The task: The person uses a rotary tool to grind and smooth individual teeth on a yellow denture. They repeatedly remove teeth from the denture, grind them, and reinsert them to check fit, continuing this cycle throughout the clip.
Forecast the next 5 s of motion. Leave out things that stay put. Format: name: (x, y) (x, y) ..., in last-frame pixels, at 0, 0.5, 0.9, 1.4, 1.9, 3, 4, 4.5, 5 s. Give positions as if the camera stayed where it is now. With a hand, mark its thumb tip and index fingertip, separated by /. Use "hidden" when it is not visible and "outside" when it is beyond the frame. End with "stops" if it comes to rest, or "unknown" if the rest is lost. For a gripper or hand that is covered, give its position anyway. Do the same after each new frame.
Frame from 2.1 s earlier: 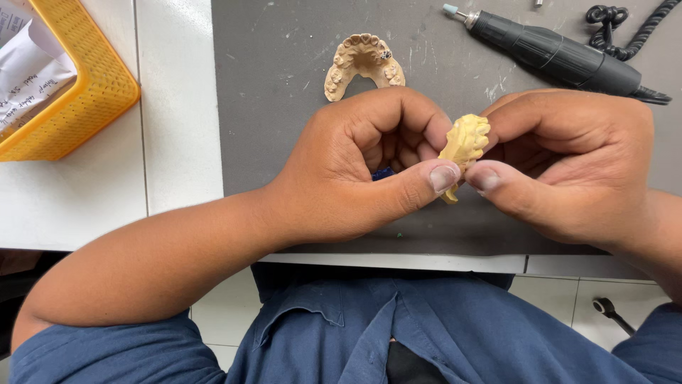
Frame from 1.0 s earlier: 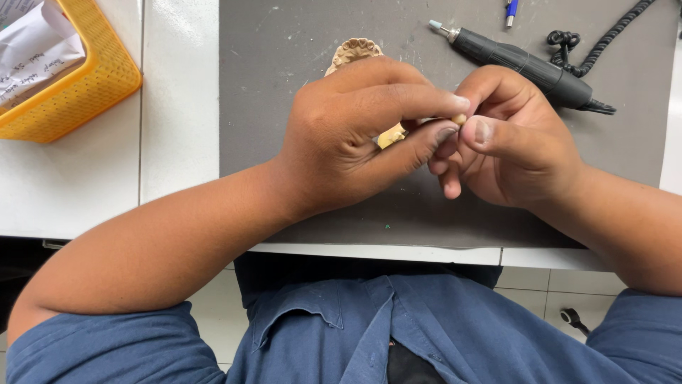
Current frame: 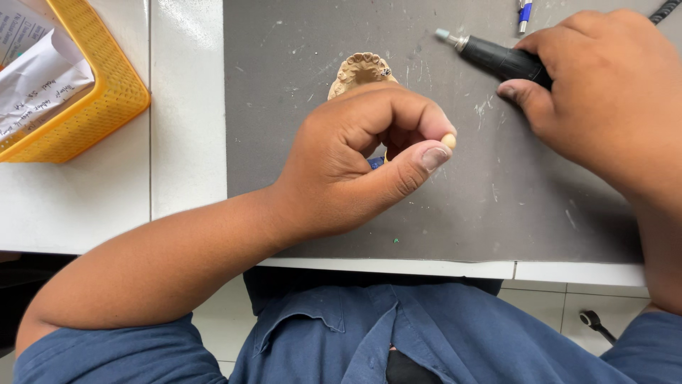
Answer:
small ivory tooth crown: (449, 141) (466, 171) (472, 182) (471, 184) (467, 190) (462, 193) (462, 199) stops
black rotary grinding tool: (530, 67) (556, 130) (534, 137) (528, 142) (521, 147) (516, 151) (512, 155) stops
left hand: (438, 155)/(437, 143) (450, 178)/(451, 179) (463, 187)/(465, 185) (464, 187)/(459, 192) (461, 190)/(456, 192) (456, 193)/(452, 195) (452, 203)/(454, 203) stops
right hand: (506, 86)/(531, 47) (477, 177)/(537, 137) (453, 190)/(523, 140) (450, 186)/(522, 139) (447, 193)/(521, 141) (445, 198)/(520, 142) (444, 204)/(517, 148) stops

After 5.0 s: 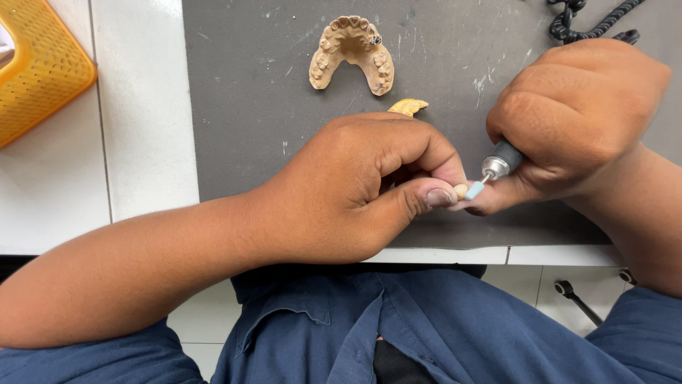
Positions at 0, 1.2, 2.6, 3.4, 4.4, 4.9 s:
small ivory tooth crown: (460, 191) (463, 189) (462, 129) (490, 157) (488, 153) (486, 151)
black rotary grinding tool: (520, 143) (524, 140) (560, 26) (545, 112) (536, 121) (533, 126)
left hand: (448, 194)/(451, 194) (451, 191)/(450, 193) (446, 146)/(448, 138) (469, 173)/(463, 168) (465, 168)/(464, 168) (461, 169)/(466, 163)
right hand: (437, 194)/(518, 126) (441, 192)/(517, 125) (513, 47)/(536, 26) (453, 178)/(526, 117) (451, 170)/(520, 119) (452, 173)/(521, 124)

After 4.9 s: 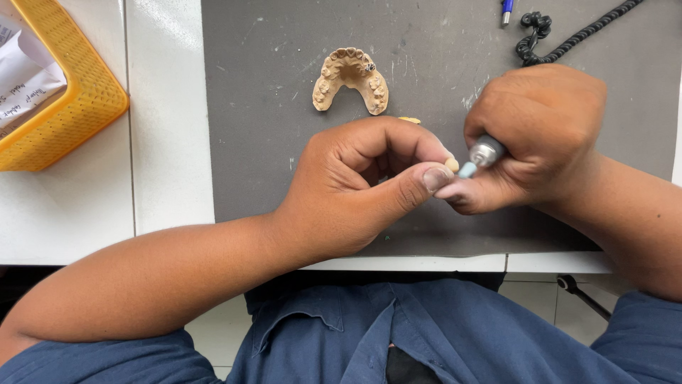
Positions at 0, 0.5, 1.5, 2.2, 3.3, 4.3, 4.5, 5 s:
yellow partial denture model: (409, 121) (409, 121) (409, 121) (409, 121) (409, 121) (387, 133) (397, 145) (416, 130)
small ivory tooth crown: (452, 164) (454, 179) (453, 178) (425, 135) (435, 155) (463, 119) (462, 109) (450, 118)
black rotary grinding tool: (494, 145) (496, 146) (495, 150) (473, 59) (513, 66) stops
left hand: (432, 180)/(438, 176) (439, 188)/(441, 188) (437, 186)/(446, 188) (413, 155)/(412, 147) (425, 173)/(406, 167) (380, 151)/(393, 111) (395, 167)/(391, 123) (417, 151)/(405, 131)
right hand: (432, 187)/(489, 144) (430, 202)/(487, 145) (428, 191)/(485, 145) (447, 68)/(454, 45) (454, 156)/(440, 144) (475, 122)/(466, 110) (477, 115)/(464, 105) (461, 124)/(457, 111)

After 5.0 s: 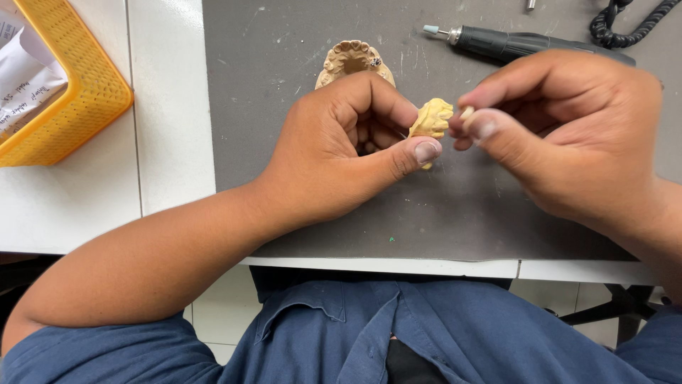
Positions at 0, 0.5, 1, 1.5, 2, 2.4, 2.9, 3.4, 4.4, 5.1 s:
yellow partial denture model: (429, 126) (429, 135) (428, 142) (436, 155) (438, 152) (437, 159) (432, 143) (434, 160) (423, 182) (425, 178)
small ivory tooth crown: (467, 113) (444, 143) (443, 149) (448, 163) (451, 159) (448, 168) (444, 149) (437, 161) (430, 180) (432, 177)
left hand: (429, 148)/(418, 127) (420, 161)/(410, 133) (425, 165)/(400, 146) (428, 184)/(409, 153) (431, 178)/(407, 155) (435, 187)/(406, 162) (420, 167)/(404, 143) (417, 157)/(434, 140) (421, 161)/(450, 157) (416, 152)/(454, 154)
right hand: (479, 121)/(476, 106) (459, 147)/(452, 133) (470, 143)/(452, 137) (467, 161)/(457, 155) (466, 165)/(463, 152) (469, 172)/(466, 164) (458, 190)/(463, 130) (454, 240)/(470, 160) (446, 185)/(460, 151) (443, 186)/(471, 153)

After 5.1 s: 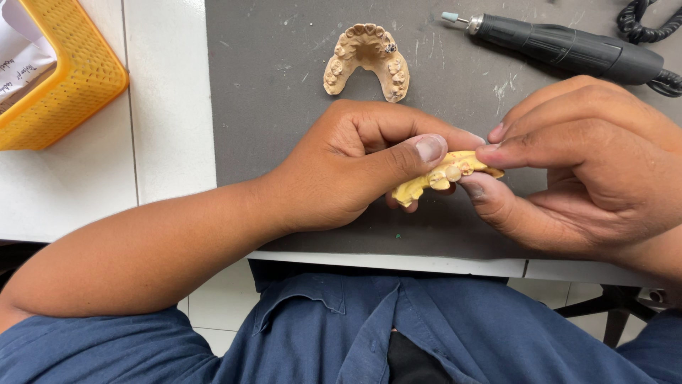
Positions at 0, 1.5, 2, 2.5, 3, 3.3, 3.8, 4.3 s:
yellow partial denture model: (443, 173) (442, 181) (441, 183) (441, 178) (450, 182) (460, 182) (460, 162) (462, 162)
small ivory tooth crown: (453, 173) (457, 183) (457, 184) (457, 184) (469, 183) (479, 180) (475, 165) (476, 164)
left hand: (440, 146)/(479, 148) (447, 195)/(443, 163) (450, 199)/(443, 167) (453, 200)/(446, 152) (457, 203)/(446, 158) (460, 230)/(454, 168) (450, 195)/(446, 148) (455, 195)/(444, 153)
right hand: (463, 183)/(497, 149) (462, 221)/(494, 183) (461, 227)/(493, 186) (460, 222)/(492, 184) (470, 179)/(499, 162) (474, 171)/(499, 146) (502, 197)/(486, 148) (498, 200)/(488, 147)

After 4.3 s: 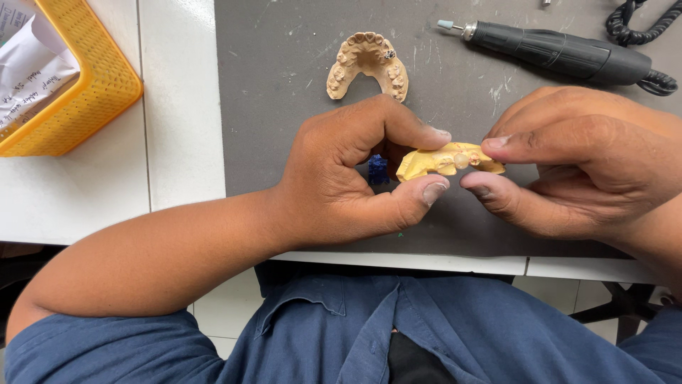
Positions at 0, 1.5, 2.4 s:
left hand: (441, 191)/(430, 152) (431, 187)/(431, 150) (435, 206)/(439, 147)
right hand: (486, 197)/(471, 145) (489, 206)/(471, 155) (484, 209)/(487, 148)

